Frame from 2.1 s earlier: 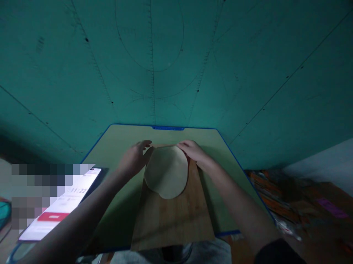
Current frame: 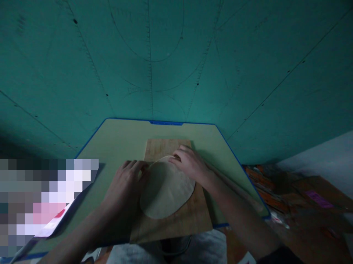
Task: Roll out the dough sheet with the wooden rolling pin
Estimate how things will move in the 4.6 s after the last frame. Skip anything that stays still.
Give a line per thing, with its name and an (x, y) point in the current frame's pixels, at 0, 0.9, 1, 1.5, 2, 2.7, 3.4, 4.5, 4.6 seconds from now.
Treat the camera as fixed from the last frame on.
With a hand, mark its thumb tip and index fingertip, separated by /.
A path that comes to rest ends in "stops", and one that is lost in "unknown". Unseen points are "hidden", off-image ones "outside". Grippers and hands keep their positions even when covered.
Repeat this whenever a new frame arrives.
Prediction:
flat round dough sheet: (167, 187) (170, 176) (170, 176) (170, 176) (170, 176) (170, 176) (171, 176) (175, 184) (174, 182)
wooden rolling pin: (233, 186) (233, 186) (233, 186) (233, 186) (221, 178) (192, 170) (190, 161) (221, 176) (220, 174)
left hand: (149, 171)/(149, 173) (159, 161)/(160, 150) (165, 173)/(165, 156) (154, 181)/(152, 159) (135, 191)/(142, 181) (125, 173)/(129, 156) (145, 178)/(139, 190) (172, 180)/(175, 175) (176, 210)/(180, 202)
right hand: (171, 159)/(174, 160) (186, 159)/(186, 154) (178, 169)/(179, 156) (182, 185)/(183, 163) (213, 172)/(212, 161) (195, 172)/(194, 171) (185, 163)/(186, 163) (211, 181)/(214, 182) (210, 179)/(214, 180)

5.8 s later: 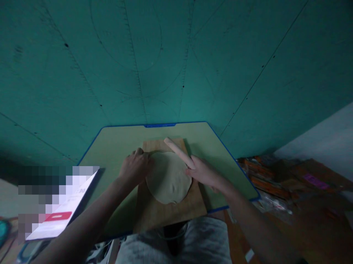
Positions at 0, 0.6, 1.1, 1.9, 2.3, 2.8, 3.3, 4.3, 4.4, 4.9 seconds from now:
flat round dough sheet: (169, 177) (164, 173) stops
wooden rolling pin: hidden (194, 163) (180, 163) (174, 181) (174, 189) (172, 184) (172, 205) (165, 188) (169, 192) (164, 184)
left hand: (149, 158)/(147, 160) (156, 152)/(158, 147) (152, 165)/(152, 150) (166, 204)/(163, 181) (162, 181)/(160, 183) (166, 171)/(162, 159) (161, 206)/(157, 181) (155, 189)/(152, 171) (163, 207)/(158, 180) (157, 194)/(150, 170)

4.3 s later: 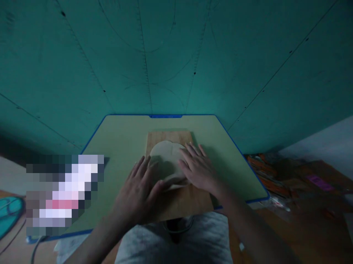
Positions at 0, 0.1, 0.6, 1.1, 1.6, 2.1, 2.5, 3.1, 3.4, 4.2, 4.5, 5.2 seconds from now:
wooden rolling pin: (172, 181) (175, 186) (170, 177) (171, 182) (164, 171) (165, 173) (164, 173) (164, 160) (166, 168) (166, 163) (164, 182) (151, 158)
left hand: (162, 182)/(159, 163) (169, 201)/(165, 174) (163, 187)/(156, 163) (163, 194)/(159, 169) (149, 169)/(146, 154) (158, 185)/(154, 162) (156, 186)/(151, 164) (156, 151)/(149, 141) (160, 167)/(152, 150) (160, 152)/(155, 142) (154, 198)/(151, 172) (136, 149)/(130, 159)
right hand: (178, 160)/(178, 150) (183, 172)/(181, 158) (175, 154)/(174, 144) (177, 159)/(175, 146) (170, 140)/(169, 131) (172, 146)/(171, 134) (173, 147)/(172, 136) (175, 137)/(174, 132) (178, 153)/(176, 142) (176, 147)/(175, 141) (176, 188)/(175, 168) (163, 138)/(165, 141)

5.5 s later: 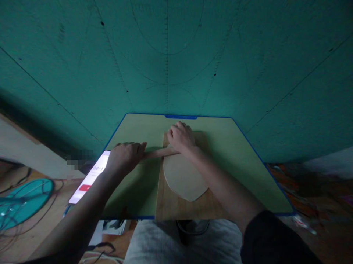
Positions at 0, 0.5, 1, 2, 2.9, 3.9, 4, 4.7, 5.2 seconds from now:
wooden rolling pin: (156, 154) (160, 159) (161, 176) (159, 185) (165, 186) (161, 184) (161, 183) (161, 185) (166, 188)
left hand: (145, 145)/(139, 153) (152, 161)/(149, 150) (156, 205)/(152, 177) (156, 222)/(148, 191) (149, 206)/(152, 184) (135, 200)/(153, 184) (135, 202)/(153, 187) (127, 202)/(158, 185) (151, 199)/(160, 179)
right hand: (170, 130)/(171, 133) (170, 145)/(170, 135) (172, 168)/(171, 153) (175, 180)/(172, 164) (182, 193)/(174, 171) (189, 197)/(188, 199) (190, 197)/(189, 200) (172, 153)/(172, 150) (180, 168)/(178, 158)

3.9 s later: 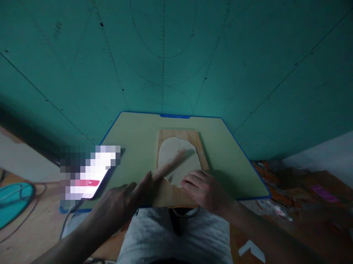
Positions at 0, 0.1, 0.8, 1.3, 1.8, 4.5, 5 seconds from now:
wooden rolling pin: (157, 175) (157, 175) (157, 177) (162, 179) (166, 188) (216, 164) (208, 169)
left hand: (132, 192)/(150, 174) (132, 194)/(150, 177) (124, 194)/(155, 176) (149, 189)/(157, 170) (147, 206)/(157, 188) unknown
right hand: (183, 186)/(182, 188) (184, 185)/(183, 189) (167, 148)/(166, 146) (175, 161)/(172, 153) (181, 183)/(178, 166) (228, 179)/(221, 170) (218, 181)/(212, 174)

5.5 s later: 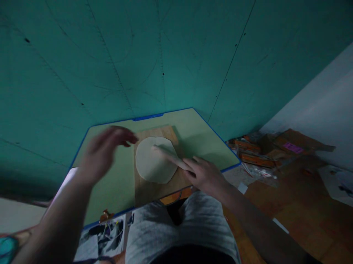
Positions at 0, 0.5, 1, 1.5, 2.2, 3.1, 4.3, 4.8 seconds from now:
wooden rolling pin: (180, 163) (177, 172) (184, 164) (175, 174) (178, 171) (179, 172) (187, 169) (179, 168)
left hand: (149, 138)/(151, 137) (166, 162)/(167, 151) (172, 144)/(171, 138) (162, 155)/(164, 146) (173, 148)/(171, 143) (177, 147)/(177, 139) (183, 143)/(180, 134) (171, 173)/(167, 148)
right hand: (186, 170)/(184, 167) (186, 189)/(178, 166) (193, 159)/(191, 149) (184, 186)/(180, 164) (195, 191)/(181, 168) (191, 192)/(178, 176) (193, 174)/(195, 158) (187, 166)/(190, 154)

